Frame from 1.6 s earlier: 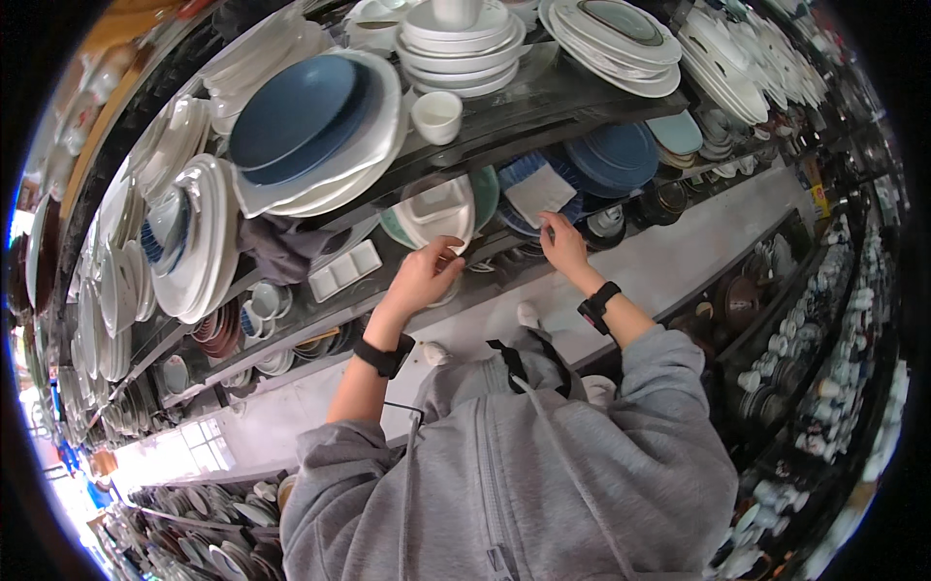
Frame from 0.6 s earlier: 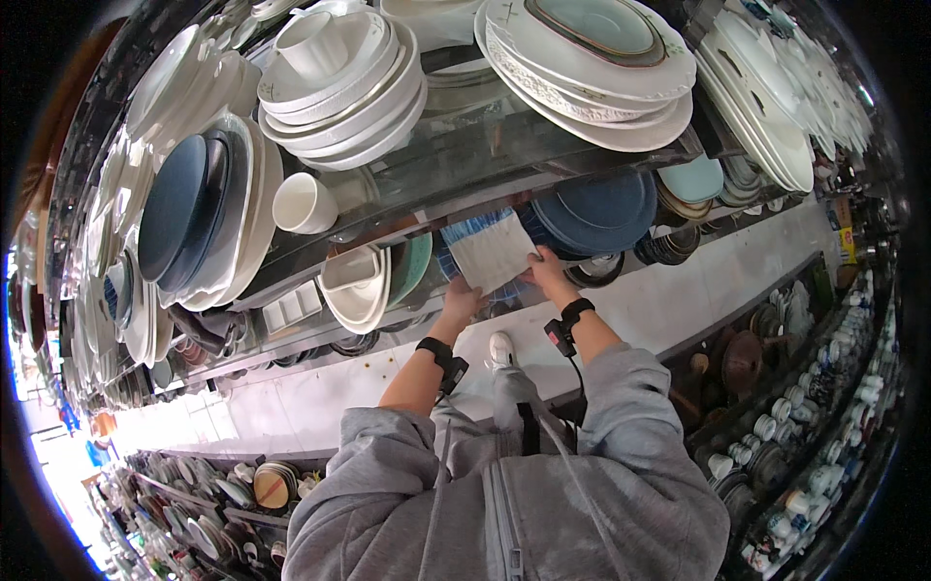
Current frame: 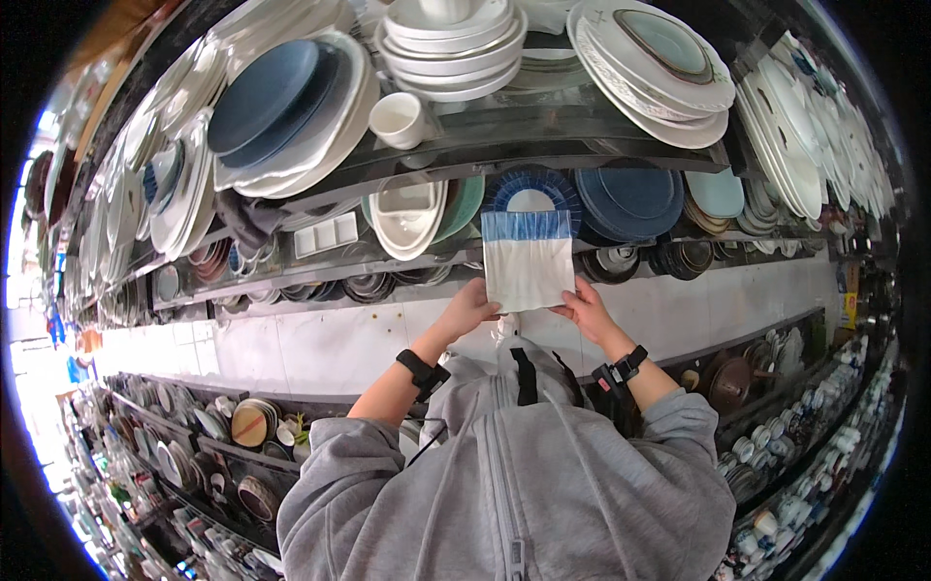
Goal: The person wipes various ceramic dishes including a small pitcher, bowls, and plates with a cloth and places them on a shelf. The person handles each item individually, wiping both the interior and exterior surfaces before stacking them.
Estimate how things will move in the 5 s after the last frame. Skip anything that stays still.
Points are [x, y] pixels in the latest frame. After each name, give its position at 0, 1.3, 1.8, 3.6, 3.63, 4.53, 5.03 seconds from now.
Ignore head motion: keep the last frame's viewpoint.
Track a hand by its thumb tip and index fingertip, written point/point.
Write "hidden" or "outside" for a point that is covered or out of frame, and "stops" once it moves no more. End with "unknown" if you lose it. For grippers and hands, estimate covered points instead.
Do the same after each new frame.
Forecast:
square white plate with blue band: [528, 260] [258, 337] [251, 348] [236, 376] [236, 376] [223, 380] [229, 382]
grey wiping cloth: [250, 221] [250, 221] [250, 221] [262, 317] [267, 312] [229, 361] [242, 350]
left hand: [498, 304]/[497, 287] [296, 375]/[270, 364] [290, 372]/[278, 357] [250, 391]/[253, 381] [250, 392]/[253, 382] [236, 389]/[239, 379] [236, 385]/[241, 376]
right hand: [561, 293]/[555, 273] [303, 331]/[295, 323] [283, 342]/[280, 339] [262, 312]/[233, 297] [267, 307]/[239, 288] [265, 364]/[229, 374] [271, 361]/[239, 367]

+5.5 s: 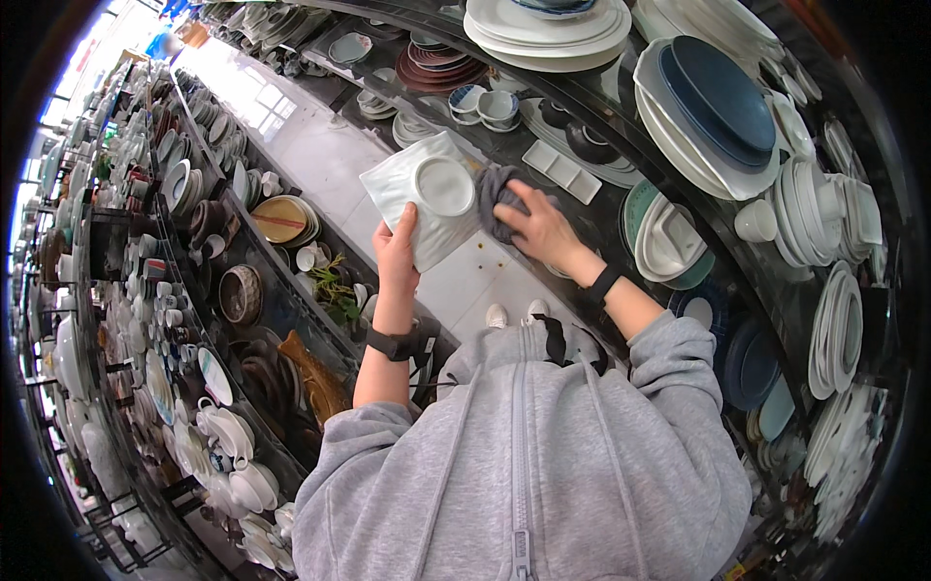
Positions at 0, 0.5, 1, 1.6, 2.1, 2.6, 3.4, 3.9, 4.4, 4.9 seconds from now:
square white plate with blue band: [425, 199] [429, 203] [442, 210] [467, 199] [496, 213] [487, 185] [452, 227] [445, 246] [418, 264] [399, 267]
grey wiping cloth: [499, 200] [516, 202] [517, 185] [539, 229] [548, 255] [535, 251] [522, 199] [409, 232] [408, 223] [413, 216]
left hand: [406, 206]/[413, 200] [406, 210]/[414, 203] [430, 218]/[435, 213] [466, 250]/[473, 230] [484, 267]/[475, 209] [464, 242]/[452, 206] [430, 246]/[426, 230] [426, 265]/[420, 236] [406, 275]/[398, 249] [386, 282]/[370, 258]
right hand: [515, 226]/[496, 211] [527, 229]/[512, 194] [530, 215]/[518, 179] [526, 172]/[515, 180] [527, 203]/[517, 192] [530, 188]/[520, 178] [520, 218]/[521, 178] [438, 250]/[402, 251] [430, 238]/[400, 235] [431, 231]/[409, 232]

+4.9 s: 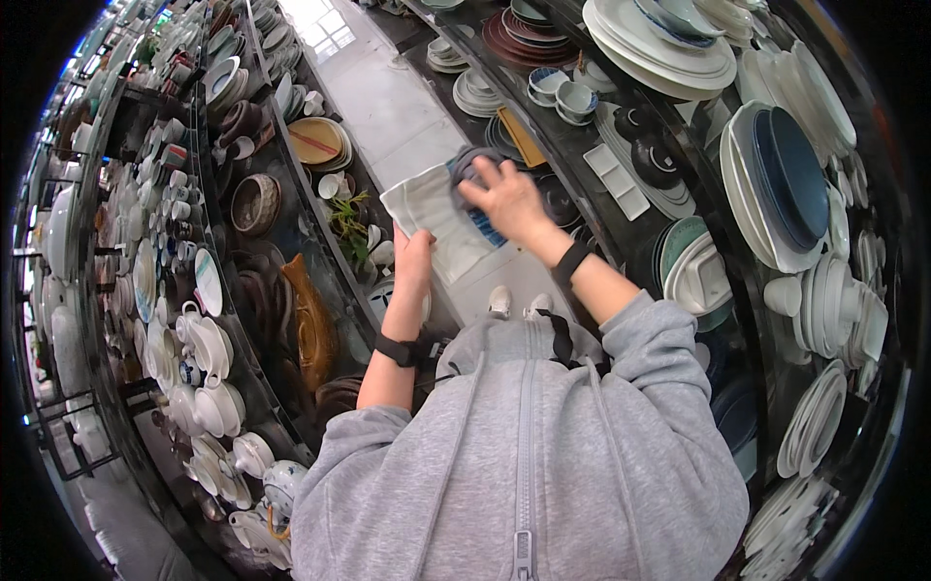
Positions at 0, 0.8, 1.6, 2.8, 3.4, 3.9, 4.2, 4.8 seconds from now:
square white plate with blue band: [442, 221] [410, 192] [403, 192] [412, 202] [427, 216] [446, 229] [453, 230] [503, 257]
grey wiping cloth: [474, 174] [435, 211] [438, 211] [467, 189] [440, 184] [438, 186] [516, 156] [486, 206]
left hand: [425, 232]/[414, 203] [400, 216]/[384, 188] [390, 219]/[372, 194] [400, 228]/[380, 203] [423, 238]/[411, 210] [431, 242]/[422, 211] [428, 246]/[418, 213] [470, 255]/[473, 224]
right hand: [487, 195]/[465, 189] [455, 232]/[429, 225] [461, 228]/[433, 220] [480, 215]/[457, 189] [456, 202]/[433, 191] [456, 209]/[431, 198] [526, 181]/[515, 149] [495, 244]/[483, 218]

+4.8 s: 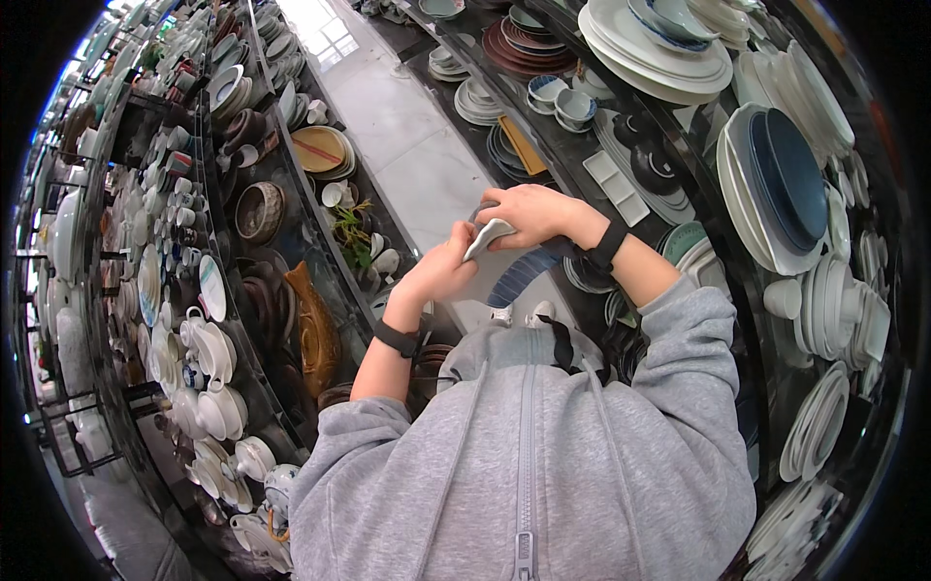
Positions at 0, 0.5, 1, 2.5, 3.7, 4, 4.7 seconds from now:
square white plate with blue band: [502, 264] [498, 204] [472, 197] [418, 214] [415, 208] stops
grey wiping cloth: [484, 215] [548, 250] [519, 259] [450, 200] [464, 213] [505, 188] [464, 217]
left hand: [470, 263]/[472, 232] [451, 245]/[418, 211] [455, 218]/[456, 219] [412, 241]/[407, 232] [407, 236]/[400, 227] stops
right hand: [494, 252]/[482, 226] [528, 188]/[527, 178] [514, 187]/[506, 182] [466, 216]/[445, 203] [478, 233]/[451, 212] [516, 206]/[500, 182] [484, 243]/[457, 215]

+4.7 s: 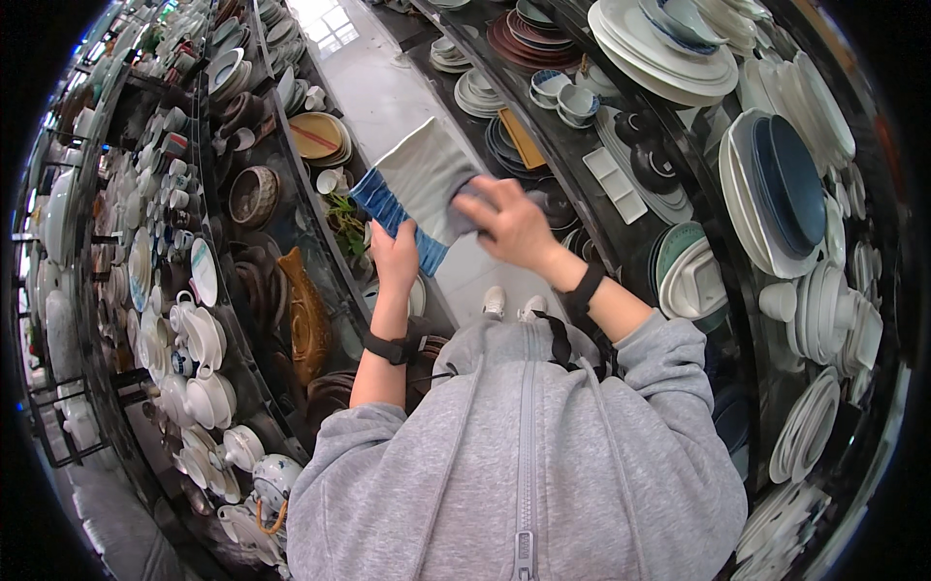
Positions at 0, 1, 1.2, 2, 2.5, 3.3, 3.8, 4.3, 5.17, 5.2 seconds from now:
square white plate with blue band: [415, 193] [453, 226] [453, 238] [453, 238] [455, 253] [450, 235] [452, 233] [438, 215] [486, 209] [488, 213]
grey wiping cloth: [465, 205] [493, 164] [465, 183] [455, 179] [428, 198] [461, 189] [482, 177] [514, 216] [582, 226] [594, 225]
left hand: [406, 220]/[400, 215] [430, 248]/[430, 238] [435, 250]/[435, 241] [434, 251]/[437, 238] [433, 247]/[435, 231] [432, 246]/[433, 230] [430, 247]/[429, 231] [418, 235]/[415, 222] [461, 223]/[459, 213] [464, 224]/[463, 214]
right hand: [484, 232]/[459, 202] [502, 186]/[486, 155] [478, 204]/[456, 187] [467, 200]/[440, 185] [449, 221]/[416, 201] [471, 210]/[448, 195] [493, 198]/[467, 178] [527, 235]/[509, 217] [582, 250]/[583, 224] [589, 248]/[595, 222]

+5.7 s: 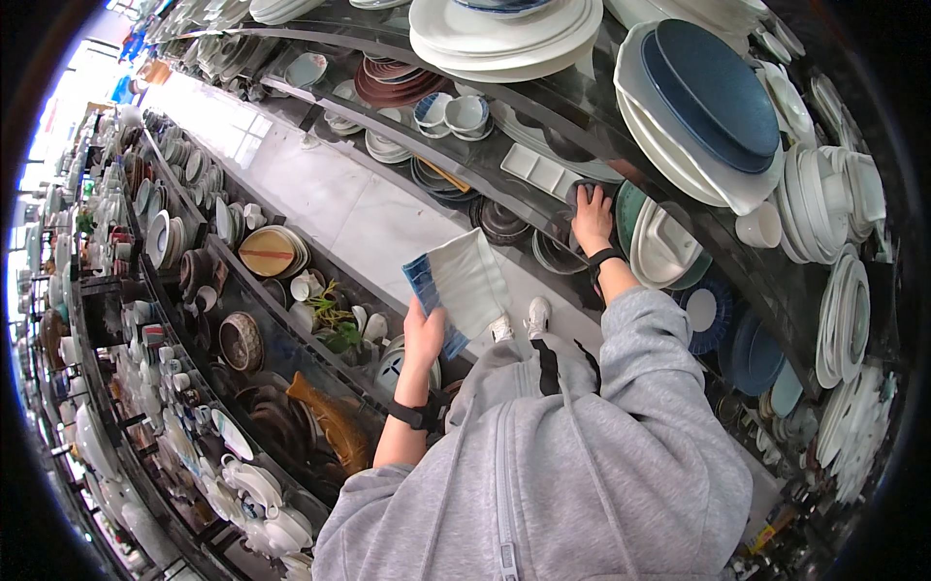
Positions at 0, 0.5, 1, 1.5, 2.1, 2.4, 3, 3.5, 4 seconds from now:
square white plate with blue band: [457, 292] [476, 273] [510, 237] [487, 127] [405, 60] [390, 51] [389, 42] [392, 29] [476, 8]
grey wiping cloth: [582, 196] [587, 215] stops
stack of small blue-and-white dishes: [503, 4] [503, 4] [503, 4] [503, 4] [503, 4] outside outside outside outside
left hand: [438, 310]/[434, 292] [454, 289]/[455, 274] [477, 249]/[478, 237] [421, 151]/[425, 118] [343, 70]/[358, 53] [332, 63]/[345, 46] [335, 54]/[348, 38] [339, 40]/[350, 30] [434, 5]/outside
right hand: [581, 212]/[581, 186] [521, 231]/[531, 201] [558, 217]/[559, 207] [544, 109]/[549, 114] [558, 9]/[562, 27] [548, 13]/[553, 24] [547, 13]/[548, 19] [551, 1]/[554, 6] outside

